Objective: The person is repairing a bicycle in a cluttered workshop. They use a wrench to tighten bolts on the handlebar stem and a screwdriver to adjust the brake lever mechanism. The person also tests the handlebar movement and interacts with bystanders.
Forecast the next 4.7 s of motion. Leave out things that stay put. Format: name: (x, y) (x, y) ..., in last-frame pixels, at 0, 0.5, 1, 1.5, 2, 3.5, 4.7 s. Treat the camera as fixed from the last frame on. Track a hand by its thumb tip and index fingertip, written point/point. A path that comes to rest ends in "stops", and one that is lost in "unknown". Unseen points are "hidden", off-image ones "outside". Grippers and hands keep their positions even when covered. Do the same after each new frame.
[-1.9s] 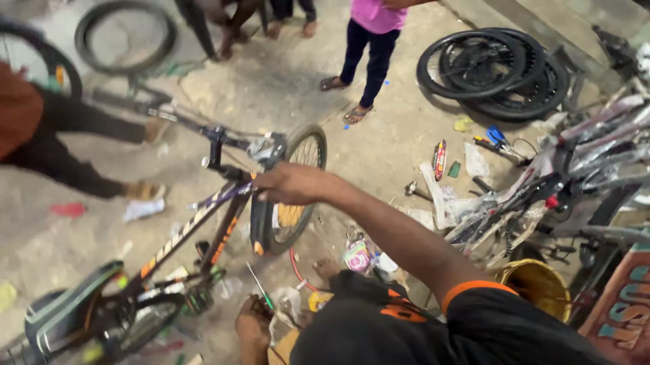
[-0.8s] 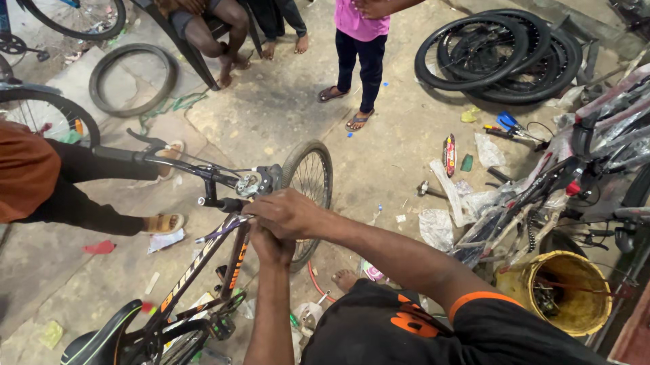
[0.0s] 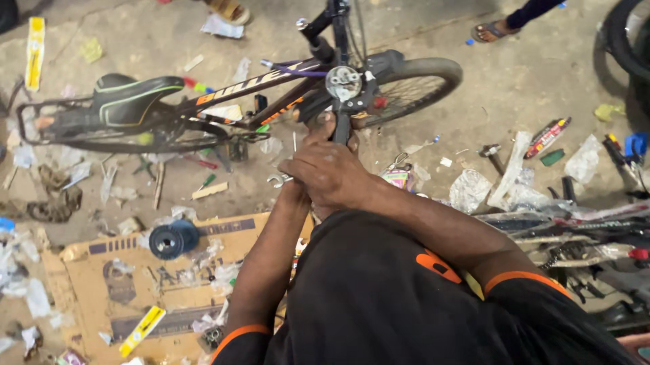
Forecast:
dark Bullet bicycle: (249, 89) (241, 104) (246, 116) (248, 116) (242, 112) (252, 107) (239, 109)
silver open-end wrench: (278, 180) (284, 182) (292, 185) (291, 190) (291, 198) (453, 55) (398, 120)
left hand: (326, 119)/(343, 128) (326, 121)/(341, 129) (333, 120)/(342, 125) (342, 122)/(346, 125) (341, 130)/(344, 128) (334, 135)/(335, 133) (338, 136)/(315, 115)
right hand: (301, 179)/(286, 165) (308, 179)/(289, 168) (313, 180)/(295, 175) (311, 182)/(295, 176) (305, 194)/(292, 183) (451, 40)/(434, 38) (401, 129)/(373, 105)

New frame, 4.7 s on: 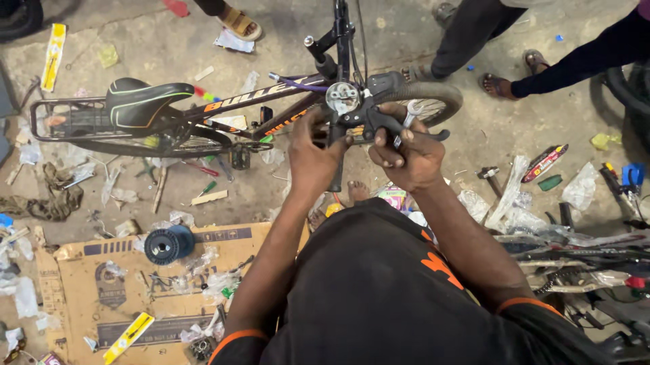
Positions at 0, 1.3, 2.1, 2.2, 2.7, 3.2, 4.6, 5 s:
dark Bullet bicycle: (252, 99) (245, 94) (277, 102) (275, 99) (275, 97) (286, 86) (271, 93) (266, 89)
silver open-end wrench: (408, 122) (372, 146) (481, 114) (474, 69) outside (389, 148) (396, 147) (413, 120)
black brake lever: (398, 127) hidden (372, 145) (372, 148) (374, 165) (361, 141) (348, 139) (350, 138)
left hand: (347, 134)/(326, 111) (340, 116)/(338, 104) (377, 150)/(378, 120) (377, 152)/(381, 124) (382, 174)/(383, 141) (371, 158)/(362, 128) (362, 141)/(356, 119) (358, 146)/(348, 117)
right hand: (411, 131)/(385, 106) (376, 150)/(377, 103) (474, 74)/(511, 32) (452, 43)/(477, 3) outside (385, 151)/(380, 124) (383, 148)/(373, 105) (397, 107)/(396, 84)

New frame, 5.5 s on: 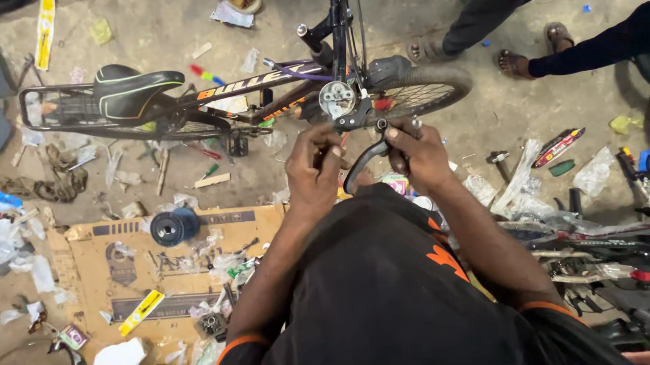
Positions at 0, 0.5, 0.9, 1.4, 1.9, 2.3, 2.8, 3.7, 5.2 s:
dark Bullet bicycle: (249, 85) (248, 82) (252, 84) (254, 91) (260, 97) (260, 94) (246, 100) (251, 89) (249, 75)
silver open-end wrench: (416, 127) (403, 125) (415, 124) (406, 117) (395, 162) (380, 145) outside hidden hidden
black brake lever: (366, 157) (356, 145) (363, 155) (361, 157) (377, 183) (356, 166) (294, 198) (286, 211) (258, 209)
left hand: (335, 149)/(329, 127) (337, 157)/(320, 140) (347, 158)/(335, 143) (346, 159)/(332, 143) (352, 168)/(342, 147) (381, 172)/(356, 129) (305, 190)/(290, 175) (296, 196)/(277, 188) (260, 197)/(237, 197)
right hand: (388, 136)/(381, 129) (373, 127)/(370, 121) (383, 130)/(382, 115) (375, 129)/(375, 118) (376, 178)/(370, 165) (357, 154)/(349, 151) outside outside (379, 74)/(376, 73)

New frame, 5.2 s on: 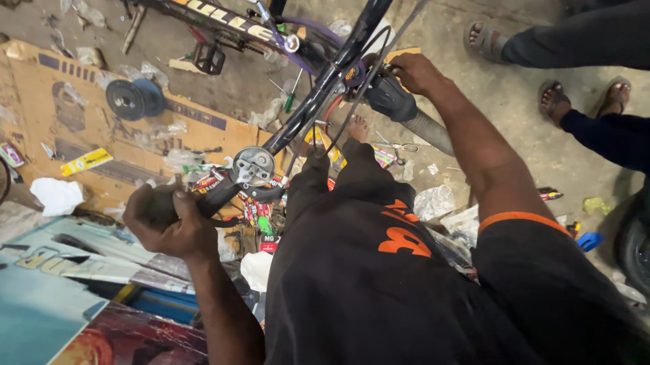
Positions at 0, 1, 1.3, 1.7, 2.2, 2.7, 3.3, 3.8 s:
dark Bullet bicycle: (232, 20) (223, 37) (225, 38) (225, 40) (228, 42) (241, 70) (245, 77) (254, 80)
black brake lever: (168, 208) (195, 206) (196, 207) (196, 205) (201, 205) (221, 213) (230, 211) (238, 208)
left hand: (176, 193)/(146, 189) (204, 193)/(184, 185) (203, 191)/(181, 184) (204, 190)/(185, 181) (207, 191)/(196, 183) (225, 200)/(215, 192) (233, 196)/(220, 188) (240, 194)/(227, 186)
right hand: (394, 73)/(392, 69) (394, 83)/(391, 80) (392, 88)/(389, 84) (399, 83)/(394, 77) (390, 86)/(389, 89) (388, 102)/(394, 98) (388, 100)/(396, 100) (391, 89)/(394, 96)

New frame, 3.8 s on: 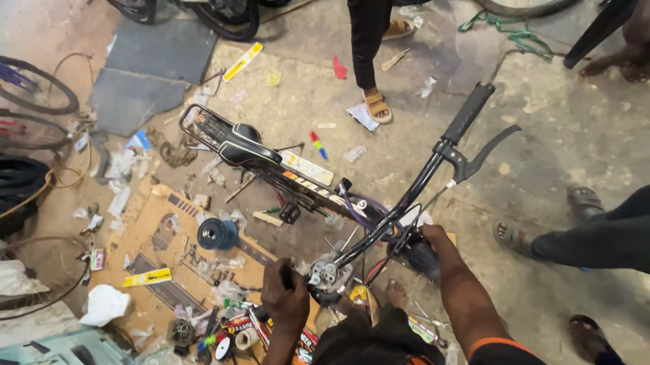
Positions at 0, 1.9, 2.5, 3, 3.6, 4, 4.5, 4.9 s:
dark Bullet bicycle: (317, 191) (320, 161) (321, 106) (303, 108) stops
silver open-end wrench: hidden (433, 230) (380, 204) (379, 167) (384, 156) (371, 188) hidden hidden
black brake lever: (287, 278) hidden (320, 176) hidden hidden hidden hidden hidden
left hand: (291, 267)/(287, 257) (323, 11)/outside (328, 197)/(335, 170) (330, 186)/(336, 179) (323, 182)/(328, 172) (326, 179)/(328, 170) (331, 175)/(334, 166) (334, 161)/(341, 160)
right hand: (412, 222)/(414, 228) (419, 229)/(420, 220) (371, 194)/(367, 190) (368, 165)/(362, 165) (364, 152)/(364, 152) (362, 182)/(352, 188) (337, 197)/(337, 200) (350, 200)/(352, 200)

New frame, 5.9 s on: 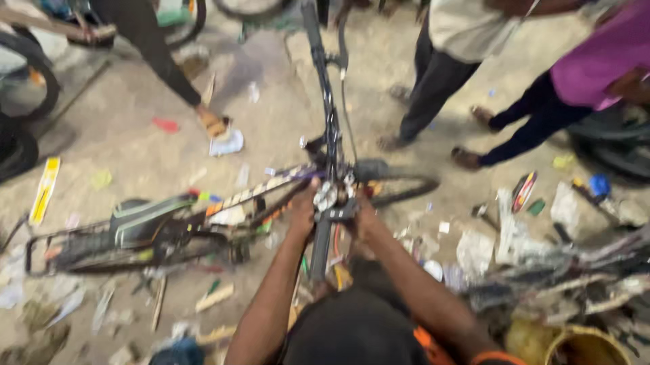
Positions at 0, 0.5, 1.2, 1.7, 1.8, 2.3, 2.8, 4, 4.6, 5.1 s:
dark Bullet bicycle: (249, 195) (240, 173) (239, 164) (241, 168) (235, 170) (291, 209) (340, 187) stops
silver open-end wrench: hidden (359, 150) (364, 169) (367, 183) (370, 188) (368, 197) (325, 315) (260, 317) hidden hidden
black brake lever: hidden hidden hidden hidden hidden (267, 277) outside outside outside outside
red-handled tool: (219, 225) (219, 225) (219, 225) (219, 225) (219, 225) (219, 225) (219, 225) (219, 225) (202, 285) (154, 330)
left hand: (315, 179)/(323, 179) (310, 175)/(329, 186) (321, 185)/(324, 179) (328, 183)/(326, 182) (323, 184)/(322, 176) (243, 260)/(258, 254) outside outside (256, 364)/(261, 361) outside
right hand: (350, 176)/(331, 178) (350, 153)/(349, 170) (344, 169)/(341, 180) (350, 187)/(349, 199) (354, 185)/(353, 194) (359, 192)/(358, 201) (325, 315)/(320, 314) (256, 320)/(262, 316) (253, 285)/(252, 279) (223, 321)/(225, 319)

